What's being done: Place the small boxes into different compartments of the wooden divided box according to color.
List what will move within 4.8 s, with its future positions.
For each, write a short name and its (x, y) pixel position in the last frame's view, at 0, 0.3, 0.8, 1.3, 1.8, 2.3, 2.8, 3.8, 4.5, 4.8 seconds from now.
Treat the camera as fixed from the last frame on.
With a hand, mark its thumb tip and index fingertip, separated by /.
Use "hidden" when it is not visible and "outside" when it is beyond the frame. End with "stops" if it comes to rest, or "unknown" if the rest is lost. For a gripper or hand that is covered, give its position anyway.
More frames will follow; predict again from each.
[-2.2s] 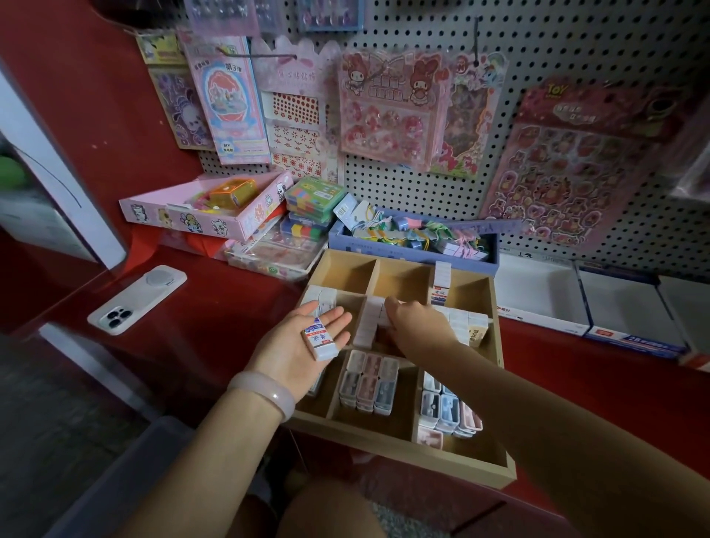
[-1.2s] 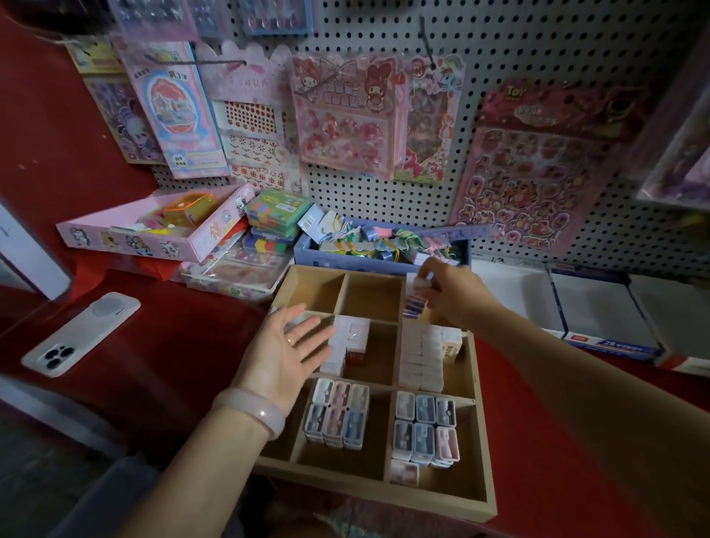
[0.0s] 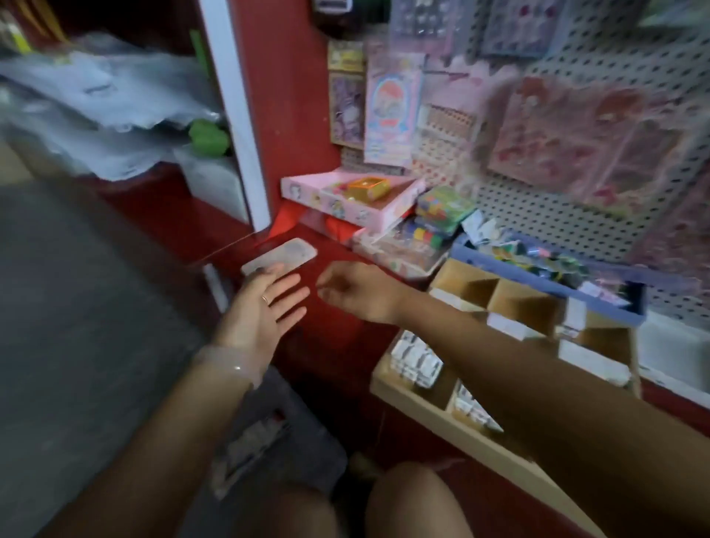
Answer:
handful of small boxed erasers: (230, 468) (230, 468) (230, 468) (230, 468) (219, 467) (207, 479) (167, 397) (535, 371) (556, 372) (554, 373)
yellow boxed eraser: hidden hidden hidden hidden hidden hidden (194, 385) (621, 327) hidden hidden
left hand: (272, 271)/(290, 264) (139, 377)/(150, 370) (211, 467)/(200, 482) (234, 450)/(228, 463) (236, 451)/(232, 455) (217, 455)/(218, 459) (156, 391)/(193, 376) (535, 340)/(531, 329) (571, 344)/(552, 335) (546, 331)/(560, 343)
right hand: (324, 296)/(323, 292) (215, 381)/(216, 380) (258, 451)/(257, 447) (261, 455)/(255, 456) (261, 459)/(254, 459) (261, 459)/(256, 461) (210, 397)/(211, 400) (644, 324)/(638, 329) (610, 375)/(618, 368) (600, 347)/(607, 361)

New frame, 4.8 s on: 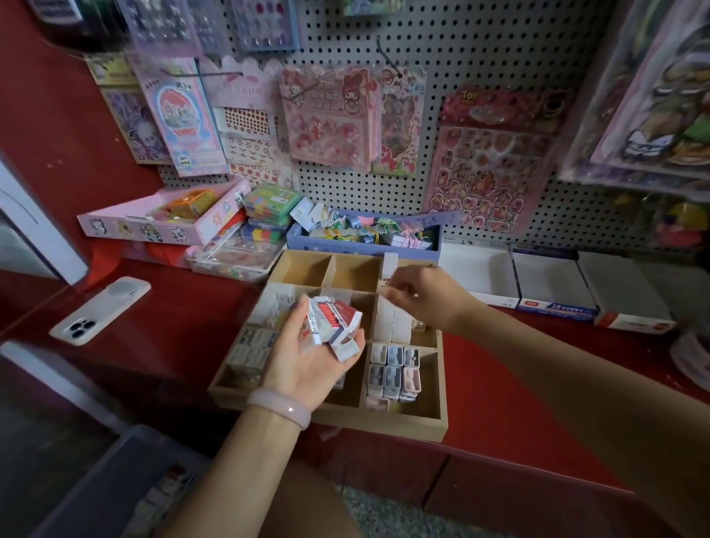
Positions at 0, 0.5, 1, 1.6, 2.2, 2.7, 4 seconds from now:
handful of small boxed erasers: (332, 325) (317, 326) (253, 319) (257, 334) (257, 333) (261, 332) (261, 342)
red and white boxed eraser: (346, 316) (362, 286) (337, 321) (329, 324) (329, 324) hidden hidden
red and white boxed eraser: hidden (316, 317) (253, 311) (264, 324) (285, 293) (341, 307) hidden
left hand: (314, 293)/(339, 297) (307, 304)/(333, 295) (234, 298)/(270, 290) (243, 301)/(272, 302) (249, 297)/(273, 304) (253, 300)/(280, 303) (252, 309)/(284, 306)
right hand: (380, 289)/(393, 298) (359, 273)/(360, 273) (337, 313)/(340, 295) (259, 303)/(260, 296) (287, 318)/(278, 284) (340, 301)/(345, 291) (282, 315)/(270, 315)

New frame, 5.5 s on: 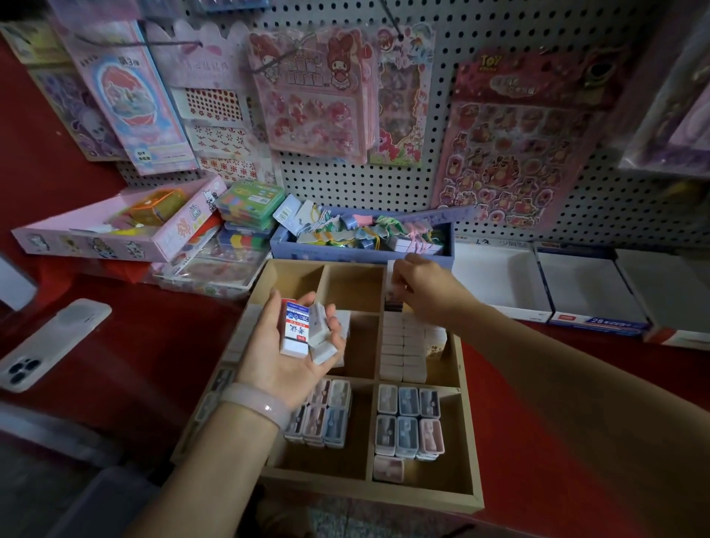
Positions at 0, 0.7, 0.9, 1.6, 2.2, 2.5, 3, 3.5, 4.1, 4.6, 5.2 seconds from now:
handful of small boxed erasers: (307, 331) (297, 339) (299, 341) (301, 346) (305, 347) (301, 349) (279, 368) (191, 375) (181, 378) hidden hidden
blue and white boxed eraser: (394, 283) (396, 300) (396, 300) hidden hidden hidden hidden hidden hidden hidden hidden
blue and white boxed eraser: (295, 328) (299, 337) (303, 340) (393, 285) (396, 293) hidden hidden hidden hidden hidden hidden
white boxed eraser: (318, 322) hidden hidden (307, 341) (309, 341) (309, 341) (289, 361) (262, 327) (258, 338) hidden hidden
blue and white boxed eraser: hidden hidden hidden (317, 362) (319, 362) (317, 366) (296, 379) (197, 380) (186, 382) (308, 287) (395, 293)
red and white boxed eraser: hidden hidden hidden (276, 334) (282, 340) (279, 343) (262, 363) (171, 371) (161, 376) (232, 351) (261, 347)
left hand: (284, 285)/(320, 292) (287, 303)/(311, 304) (288, 300)/(317, 303) (307, 316)/(314, 320) (298, 313)/(314, 314) (286, 314)/(314, 313) (265, 333)/(298, 335) (172, 344)/(208, 342) (159, 352)/(201, 344) (232, 323)/(259, 330) (262, 323)/(291, 319)
right hand: (392, 284)/(396, 284) (279, 375)/(281, 321) (293, 363)/(293, 320) (394, 289)/(394, 286) (406, 282)/(404, 276) (362, 287)/(353, 274) (287, 346)/(289, 337) (266, 314)/(266, 302) (244, 318)/(259, 306) (321, 280)/(317, 281) (397, 291)/(398, 287)

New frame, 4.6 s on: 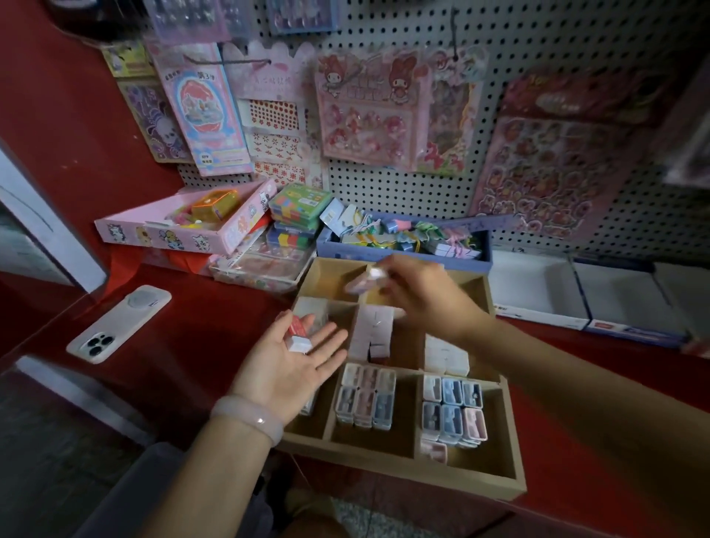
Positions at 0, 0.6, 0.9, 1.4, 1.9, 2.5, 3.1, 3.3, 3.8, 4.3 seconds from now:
blue and white boxed eraser: (367, 280) (437, 293) (437, 299) (437, 297) (444, 302) hidden hidden hidden hidden hidden
red and white boxed eraser: (296, 334) (319, 333) (326, 335) (333, 333) (355, 341) (389, 350) hidden hidden hidden hidden
left hand: (296, 309)/(320, 316) (321, 311)/(345, 310) (329, 312)/(352, 314) (336, 311)/(359, 313) (336, 317)/(379, 315) (243, 367)/(276, 336) (218, 365)/(253, 359) (255, 353)/(286, 339) (372, 353)/(379, 317) (374, 359)/(387, 333)
right hand: (378, 275)/(373, 276) (439, 291)/(439, 288) (458, 297)/(435, 298) (443, 279)/(438, 303) (356, 358)/(335, 323) (385, 342)/(382, 333) (392, 363)/(382, 351) (390, 360)/(364, 344) (400, 287)/(381, 319) (394, 282)/(373, 323)

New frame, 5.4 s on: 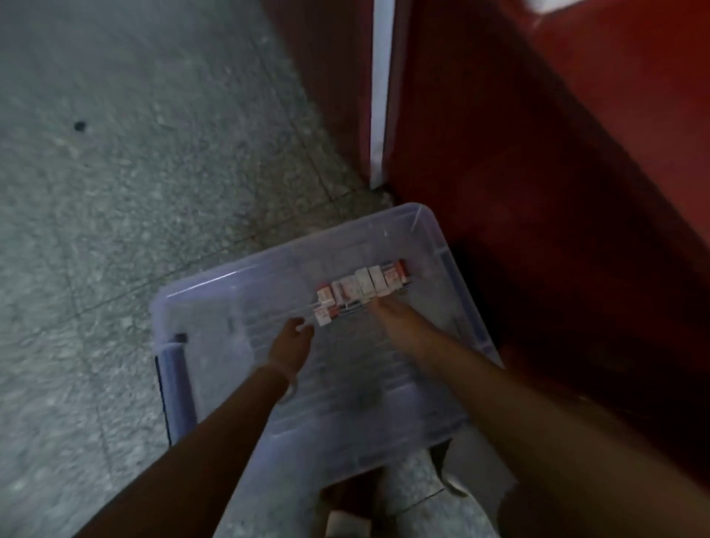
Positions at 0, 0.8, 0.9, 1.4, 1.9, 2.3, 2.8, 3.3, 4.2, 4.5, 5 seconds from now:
handful of small boxed erasers: (331, 301) (331, 301) (331, 301) (326, 298) (317, 300) (335, 274) hidden hidden hidden hidden hidden
left hand: (308, 329)/(301, 324) (352, 275)/(343, 291) (352, 279)/(342, 292) (346, 290)/(344, 288) (330, 283)/(334, 281) (350, 272)/(379, 251) unknown
right hand: (375, 300)/(373, 308) (386, 299)/(375, 307) (388, 300)/(376, 309) (385, 303)/(374, 312) (384, 296)/(374, 308) (368, 257)/(366, 267) unknown

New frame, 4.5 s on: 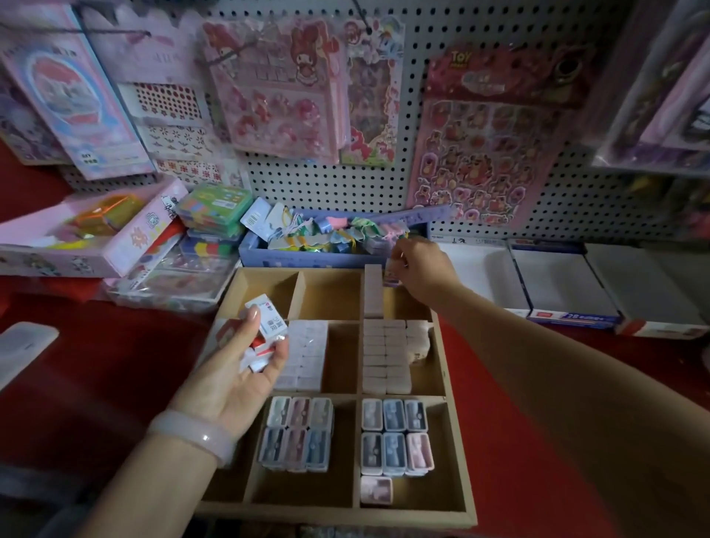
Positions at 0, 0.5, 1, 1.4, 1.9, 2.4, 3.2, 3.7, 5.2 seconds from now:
handful of small boxed erasers: (260, 332) (281, 336) (300, 331) (296, 330) (201, 355) (148, 378) (128, 411) (182, 400) (250, 378)
white boxed eraser: (266, 317) (290, 320) (311, 315) (345, 359) (341, 356) (337, 353) (224, 367) hidden hidden
red and cream boxed eraser: hidden hidden hidden (304, 322) (206, 344) (151, 366) (129, 396) (202, 377) hidden
left hand: (261, 308)/(261, 314) (287, 310)/(293, 316) (298, 307)/(302, 310) (309, 310)/(304, 312) (215, 326)/(217, 331) (160, 347)/(143, 360) (117, 382)/(144, 377) (191, 363)/(204, 358) (257, 347)/(275, 344)
right hand: (395, 259)/(395, 257) (400, 270)/(396, 256) (373, 262)/(369, 257) (372, 289)/(359, 288) (328, 334)/(330, 323) (335, 335)/(334, 319) (238, 346)/(243, 333) (200, 366)/(208, 360) (270, 356)/(283, 334)

